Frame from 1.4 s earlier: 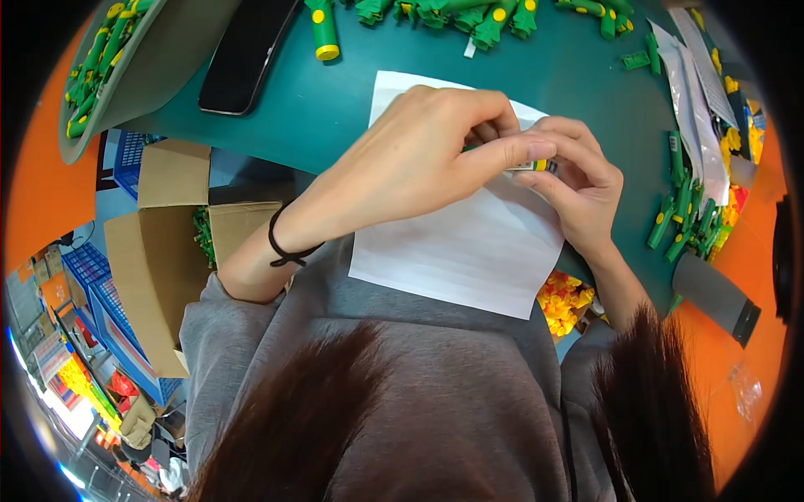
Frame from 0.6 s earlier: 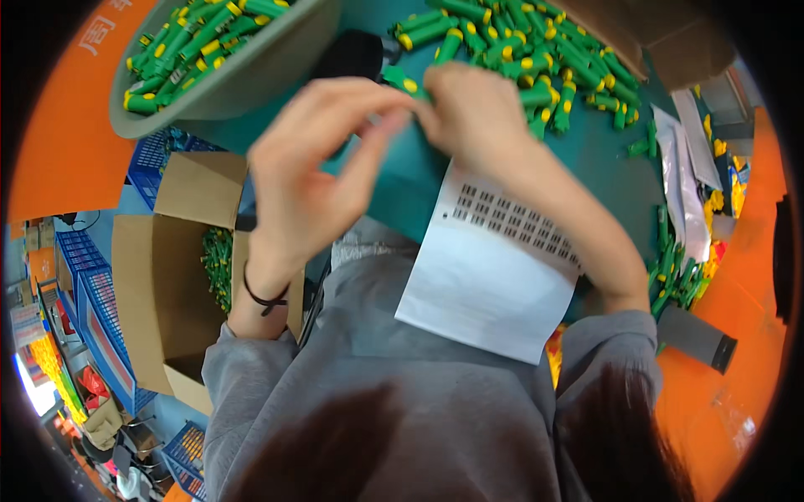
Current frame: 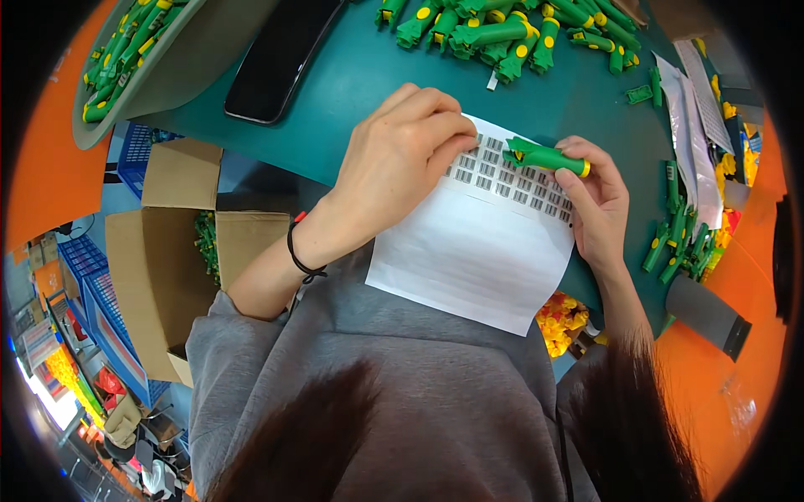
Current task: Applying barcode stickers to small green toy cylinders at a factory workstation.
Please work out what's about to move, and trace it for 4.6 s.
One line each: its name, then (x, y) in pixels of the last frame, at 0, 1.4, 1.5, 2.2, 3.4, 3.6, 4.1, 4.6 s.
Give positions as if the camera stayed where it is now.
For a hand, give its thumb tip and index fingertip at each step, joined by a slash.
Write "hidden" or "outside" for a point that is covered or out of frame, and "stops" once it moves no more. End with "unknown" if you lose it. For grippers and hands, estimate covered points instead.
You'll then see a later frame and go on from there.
white barcode sticker sheet: (477, 226) (478, 204) (478, 204) (477, 217) (481, 250) (481, 250) (481, 250) (471, 234)
green toy cylinder with yellow cap: (545, 157) (586, 161) (587, 160) (586, 189) (541, 167) (540, 167) (539, 172) hidden
small barcode sticker: hidden hidden hidden (475, 129) (557, 174) (556, 174) (553, 181) hidden
left hand: (465, 145)/(466, 128) (456, 141)/(469, 113) (458, 140)/(468, 113) (458, 124)/(452, 116) (529, 164)/(528, 152) (528, 164)/(527, 153) (548, 186)/(536, 159) (311, 37)/outside
right hand: (558, 177)/(563, 149) (529, 133)/(523, 136) (529, 133)/(524, 136) (603, 162)/(583, 141) (543, 192)/(556, 153) (542, 192)/(555, 153) (546, 199)/(559, 154) (531, 180)/(532, 171)

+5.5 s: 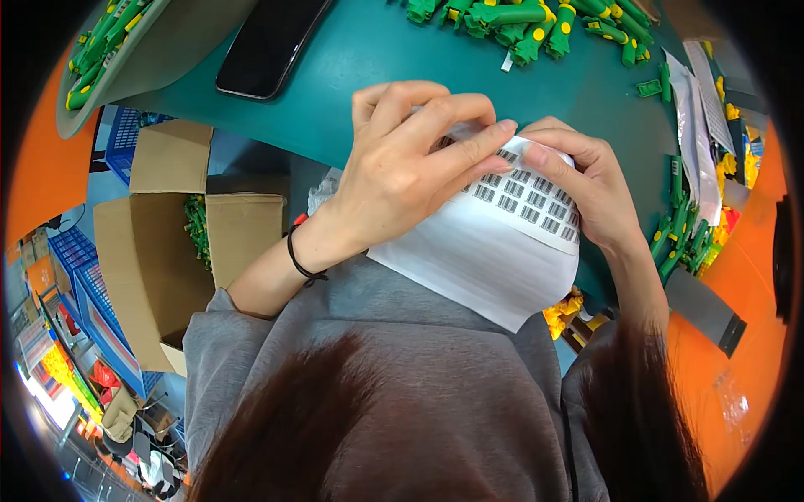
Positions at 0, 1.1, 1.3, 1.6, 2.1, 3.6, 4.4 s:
white barcode sticker sheet: (484, 226) (480, 214) (480, 214) (480, 214) (480, 214) (483, 201) (503, 185)
green toy cylinder with yellow cap: (507, 15) (535, 105) (518, 130) (520, 137) (520, 141) hidden hidden
small barcode sticker: (506, 156) (542, 148) (549, 147) (550, 151) (547, 152) hidden hidden
left hand: (485, 164)/(507, 134) (493, 131)/(492, 114) (523, 140)/(524, 129) (527, 146)/(521, 134) (522, 146)/(517, 133) (404, 145)/(408, 98) (458, 130)/(468, 86)
right hand: (525, 158)/(506, 153) (562, 128)/(563, 87) (551, 165)/(561, 120) (548, 178)/(562, 132) (546, 180)/(560, 134) (581, 191)/(586, 160) (567, 160)/(582, 132)

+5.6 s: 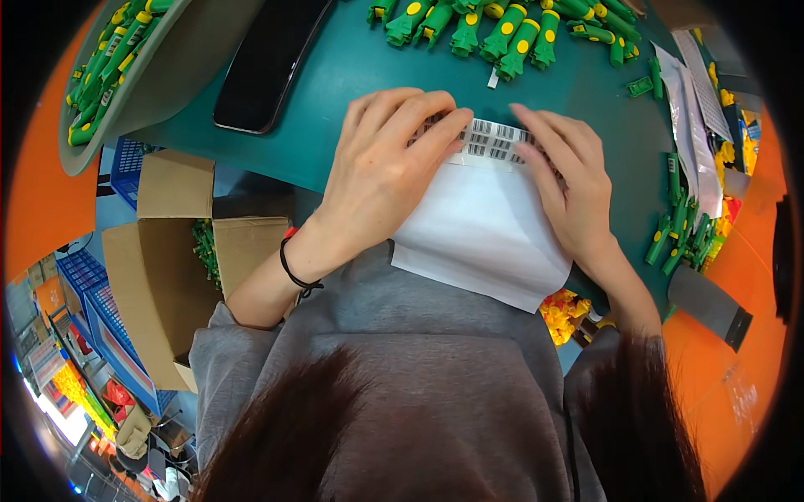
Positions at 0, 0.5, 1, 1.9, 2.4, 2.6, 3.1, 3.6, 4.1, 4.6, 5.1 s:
white barcode sticker sheet: (484, 211) (486, 212) (482, 206) (476, 203) (468, 208) (469, 210) (484, 205) (504, 208) (521, 220) (515, 213) (515, 213)
left hand: (450, 147)/(463, 116) (475, 142)/(486, 119) (451, 140)/(459, 115) (410, 135)/(406, 102) (387, 142)/(413, 112) (403, 134)/(429, 105) (411, 129)/(436, 99) (446, 119)/(480, 92) (536, 160)/(544, 153) (541, 156)/(546, 147) (548, 146)/(559, 103)
right hand: (521, 152)/(521, 120) (508, 147)/(505, 120) (524, 154)/(522, 130) (540, 156)/(534, 128) (540, 156)/(537, 131) (542, 156)/(538, 131) (560, 168)/(562, 137) (566, 172)/(572, 148) (570, 169)/(570, 151) (608, 46)/(631, 59) (643, 100)/(624, 92)

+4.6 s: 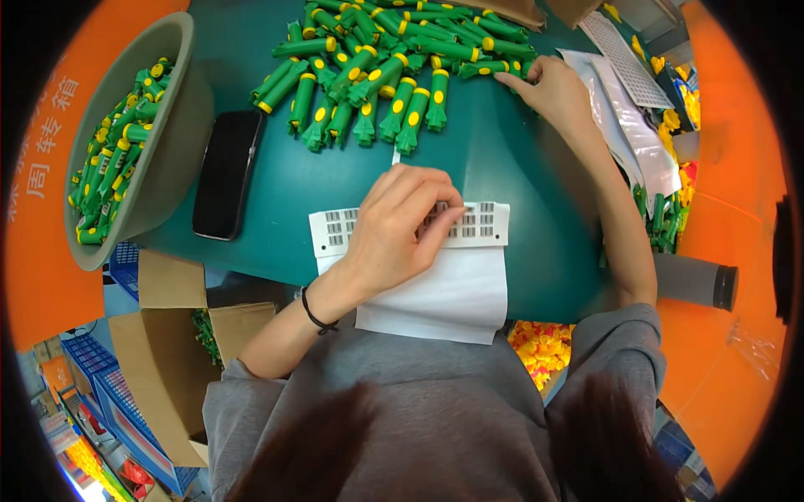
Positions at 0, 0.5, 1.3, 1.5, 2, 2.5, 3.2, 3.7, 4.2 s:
green toy cylinder without cap: hidden (529, 92) (500, 187) (494, 184) (465, 231) (454, 213) (450, 219) (448, 217) (463, 202)
small barcode sticker: hidden (463, 162) (468, 177) (470, 181) (502, 135) (469, 198) (475, 219) (478, 212) (483, 198)
left hand: (450, 210)/(449, 202) (448, 201)/(440, 164) (455, 208)/(448, 171) (450, 189)/(450, 171) (474, 248)/(476, 139) (438, 201)/(440, 181) (456, 218)/(454, 209) (464, 211)/(451, 207) (457, 190)/(457, 184)
right hand: (508, 75)/(536, 76) (543, 116)/(528, 116) (494, 193)/(481, 167) (502, 191)/(490, 161) (477, 231)/(445, 221) (475, 223)/(477, 184) (470, 236)/(475, 197) (470, 242)/(471, 198) (498, 211)/(492, 181)

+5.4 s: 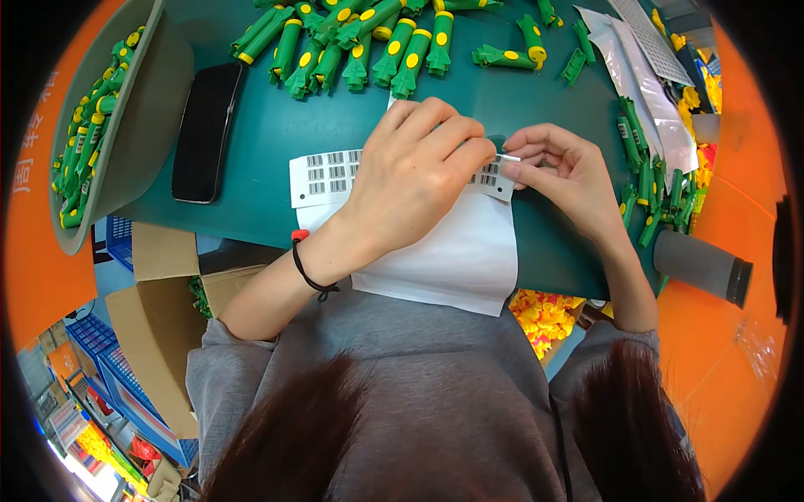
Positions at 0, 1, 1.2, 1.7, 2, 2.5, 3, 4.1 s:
green toy cylinder with yellow cap: (533, 39) (534, 31) (532, 53) (463, 158) (466, 161) (468, 163) (465, 164) hidden
small barcode sticker: (495, 163) (499, 155) (500, 140) (499, 161) (499, 163) (500, 163) hidden hidden
left hand: (469, 163)/(485, 153) (482, 154)/(480, 145) (472, 139)/(471, 127) (467, 161)/(460, 149) (470, 162)/(463, 150) (468, 164)/(459, 151) (486, 163)/(469, 149) (447, 172)/(450, 152)
right hand: (510, 169)/(508, 144) (536, 40)/(546, 26) (565, 75)/(558, 51) (503, 186)/(500, 138) (504, 187)/(504, 142) (506, 188)/(504, 143) (503, 191)/(501, 145) (496, 155)/(489, 148)

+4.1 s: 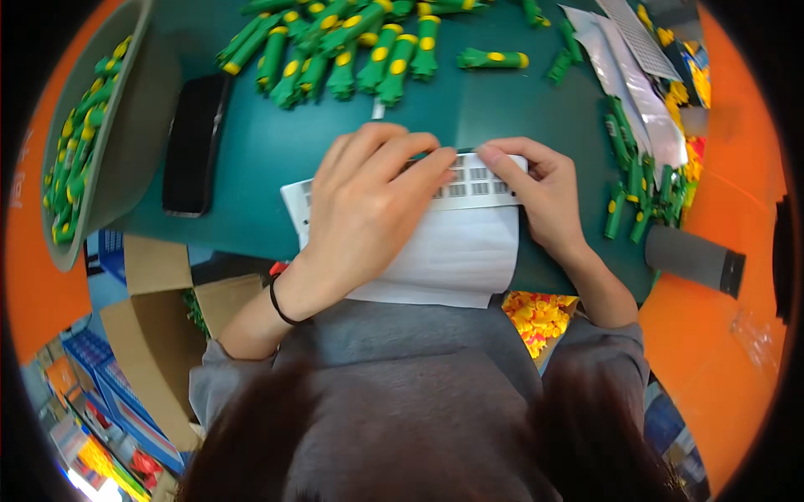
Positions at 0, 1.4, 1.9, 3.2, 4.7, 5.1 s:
white barcode sticker sheet: (421, 228) (416, 250) (416, 250) (411, 240) (398, 238) (398, 238)
green toy cylinder with yellow cap: (492, 59) (438, 164) (440, 171) hidden hidden hidden
green toy cylinder with yellow cap: (426, 46) (426, 46) (426, 46) (426, 46) (430, 129) (421, 162)
small barcode sticker: hidden hidden hidden (431, 160) (427, 80) (448, 153)
left hand: (436, 177)/(438, 158) (445, 162)/(439, 150) (441, 174)/(434, 165) (405, 169)/(412, 148) (429, 156)/(389, 72) (423, 160)/(421, 147)
right hand: (485, 158)/(477, 152) (471, 192)/(470, 146) (468, 198)/(463, 150) (473, 158)/(470, 149) (473, 135)/(458, 111) (461, 178)/(459, 130)

